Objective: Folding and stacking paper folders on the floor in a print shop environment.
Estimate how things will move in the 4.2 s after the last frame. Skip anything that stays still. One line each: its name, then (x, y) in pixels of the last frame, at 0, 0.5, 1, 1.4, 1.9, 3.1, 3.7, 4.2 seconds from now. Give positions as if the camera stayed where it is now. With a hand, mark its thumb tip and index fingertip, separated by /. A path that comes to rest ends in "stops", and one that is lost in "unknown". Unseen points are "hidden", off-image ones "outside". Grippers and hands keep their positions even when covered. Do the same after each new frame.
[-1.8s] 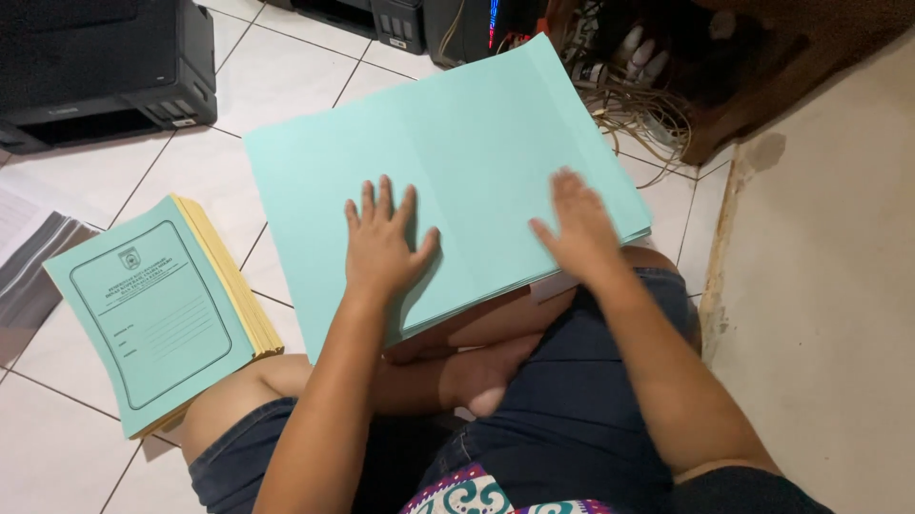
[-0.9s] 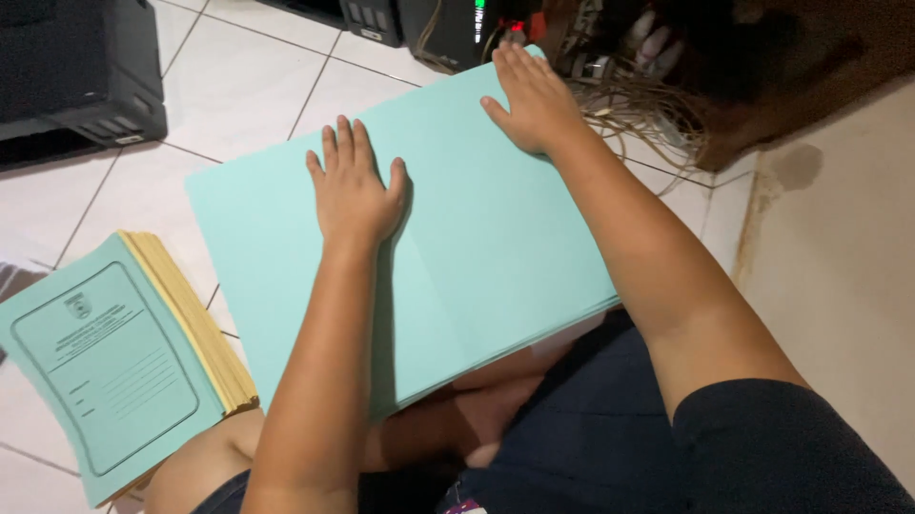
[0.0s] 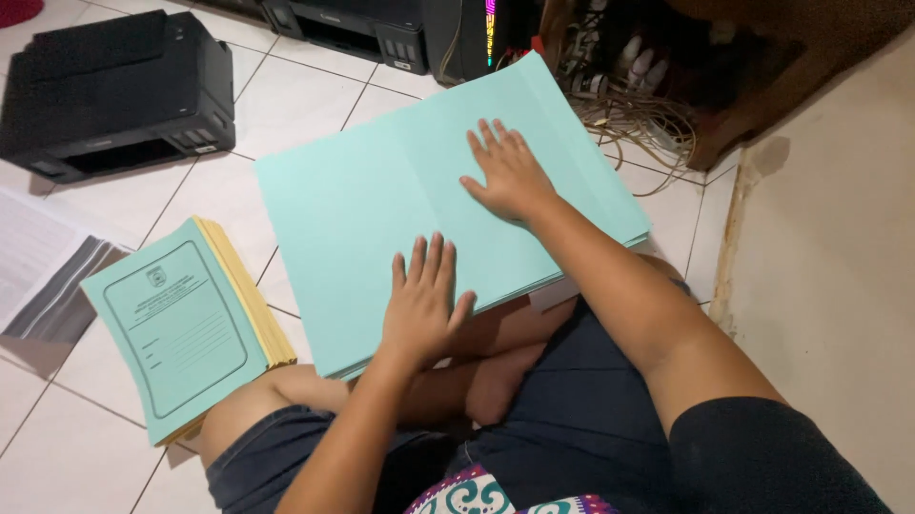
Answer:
green printed paper folder: (174, 331) (174, 331) (174, 331) (174, 331) (177, 314) (309, 172) (515, 187) (520, 180)
left hand: (472, 294)/(449, 246) (384, 305)/(350, 273) (396, 309)/(353, 271) (302, 303)/(294, 284) (141, 399)/(128, 408) (250, 298)/(255, 279) (464, 242)/(451, 212) (462, 239)/(450, 208)
right hand: (461, 180)/(472, 137) (385, 180)/(390, 141) (391, 162)/(399, 115) (308, 253)/(323, 200) (220, 365)/(243, 312) (401, 238)/(421, 180) (592, 198)/(600, 166) (604, 198)/(608, 163)

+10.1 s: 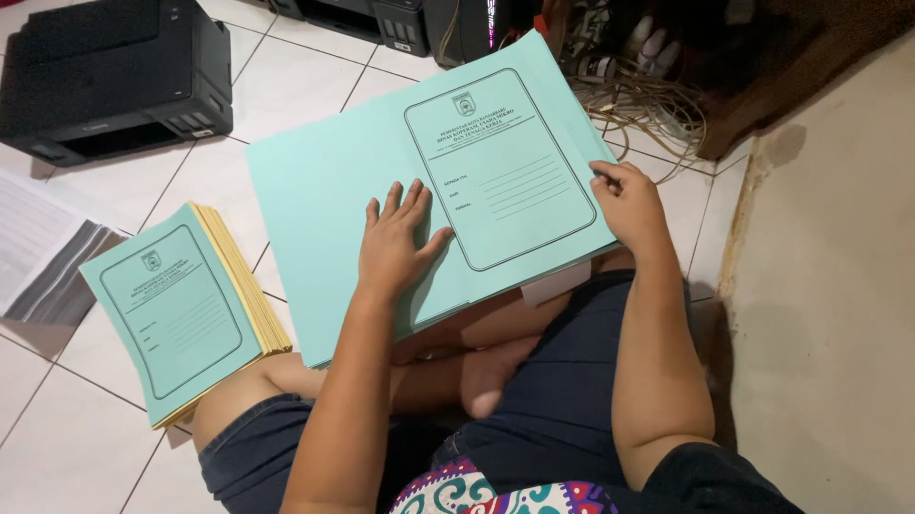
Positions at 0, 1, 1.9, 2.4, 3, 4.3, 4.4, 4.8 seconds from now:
green printed paper folder: (497, 170) (497, 158) (419, 200) (436, 191) (439, 194) (443, 197) (438, 200) (431, 201)
left hand: (454, 228)/(428, 189) (436, 219)/(431, 188) (160, 231)/(210, 187) (416, 202)/(411, 173) (405, 209)/(396, 176) (432, 202)/(408, 173) stops
right hand: (595, 183)/(589, 169) (610, 167)/(548, 158) (447, 257)/(433, 217) (446, 255)/(430, 218) (411, 189)/(401, 151) (511, 179)/(541, 147) (519, 176)/(550, 142) (527, 132)/(548, 98)

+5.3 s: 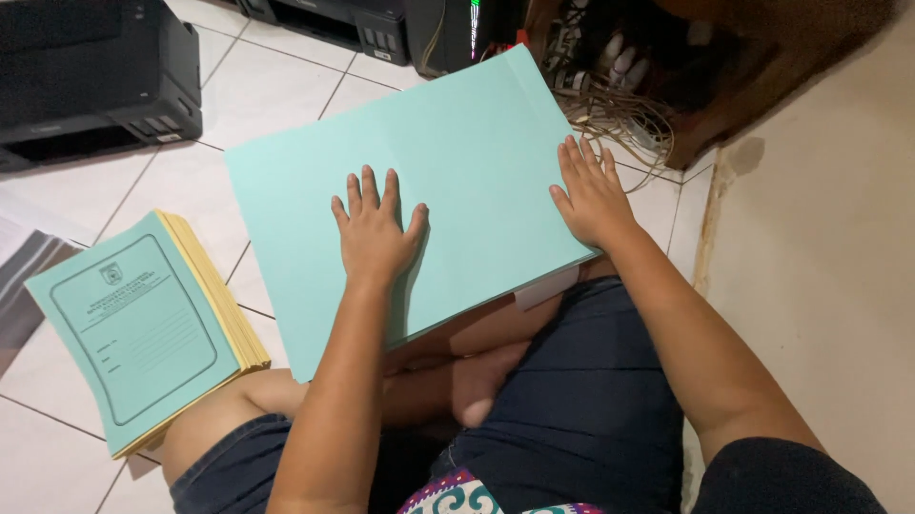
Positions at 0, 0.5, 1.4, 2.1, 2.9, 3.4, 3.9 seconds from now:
green printed paper folder: (415, 207) (419, 211) (427, 208) (429, 210) (434, 202) (428, 203) (439, 200)
left hand: (422, 206)/(391, 176) (421, 211)/(387, 173) (431, 224)/(414, 189) (389, 130)/(376, 107) (431, 263)/(410, 227) (424, 266)/(402, 231) (424, 271)/(398, 230)
right hand: (551, 184)/(561, 149) (514, 114)/(517, 72) (526, 186)/(538, 145) (525, 185)/(540, 146) (517, 199)/(533, 154) (402, 202)/(390, 163) (407, 120)/(409, 78)

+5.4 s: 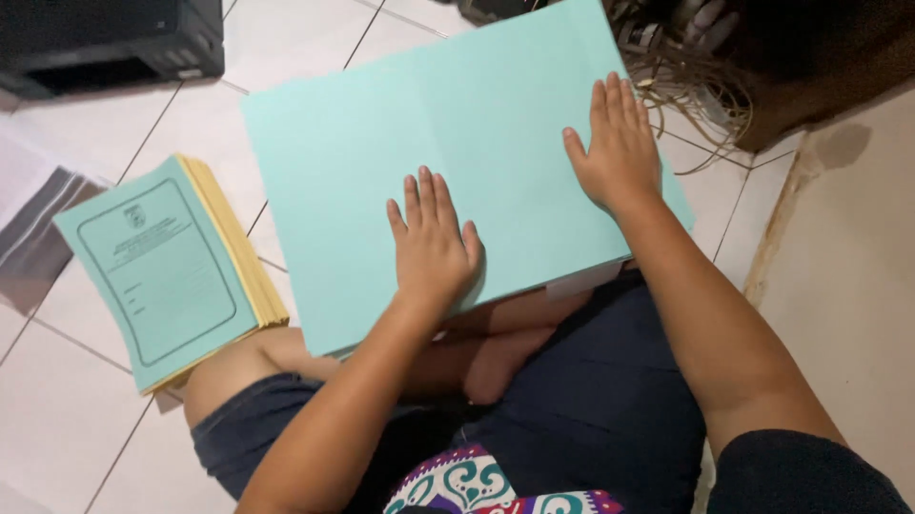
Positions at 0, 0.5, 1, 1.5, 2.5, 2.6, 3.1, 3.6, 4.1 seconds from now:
green printed paper folder: (457, 171) (466, 175) (457, 166) (455, 172) (414, 207) stops
green printed paper folder: (157, 271) (157, 271) (157, 271) (157, 271) (157, 271) (157, 271) (184, 269) (184, 275) (29, 248)
left hand: (470, 228)/(435, 180) (455, 257)/(430, 219) (488, 197)/(442, 146) (430, 84)/(403, 48) (227, 346)/(217, 325) (169, 357)/(153, 347) (161, 352)/(133, 371) (139, 365)/(133, 376) outside
right hand: (571, 130)/(604, 82) (454, 227)/(439, 183) (574, 145)/(611, 103) (575, 153)/(613, 110) (305, 353)/(320, 284) (228, 387)/(235, 321) (229, 328)/(246, 288) (213, 336)/(236, 294) (165, 331)/(198, 278)

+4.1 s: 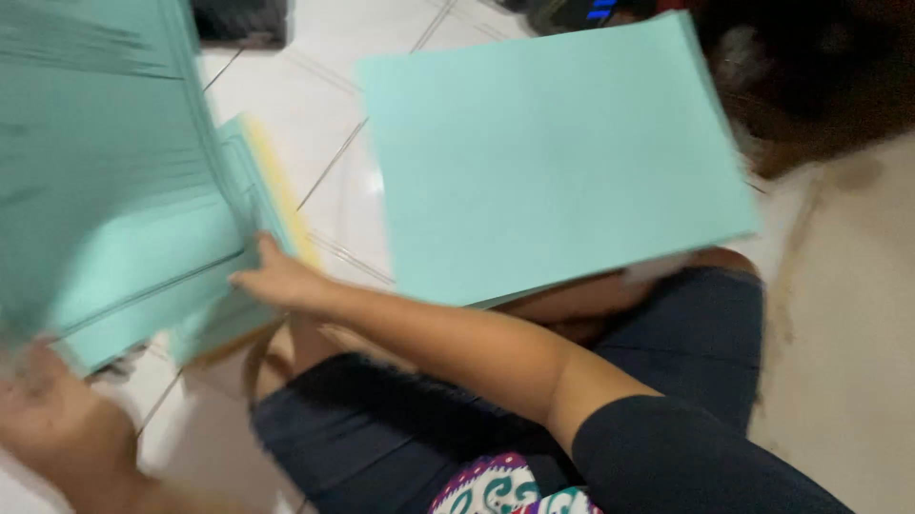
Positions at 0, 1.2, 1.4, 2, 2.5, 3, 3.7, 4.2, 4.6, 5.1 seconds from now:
green printed paper folder: (107, 178) (638, 145) (651, 146) (622, 152) (631, 159) stops
left hand: (48, 342)/(53, 340) (595, 212)/(584, 176) (589, 207)/(575, 172) (566, 199)/(560, 162) (576, 208)/(556, 159) (582, 200)/(560, 157) (581, 201)/(563, 161) (584, 205)/(565, 162) (583, 206)/(564, 163) (577, 209)/(562, 166)
right hand: (240, 279)/(267, 234) (755, 196)/(759, 163) (779, 195)/(779, 163) (742, 202)/(743, 168) (742, 219)/(741, 184) (738, 214)/(737, 179) (757, 207)/(754, 173) (755, 210)/(750, 177) (748, 208)/(750, 176) (742, 215)/(742, 181)

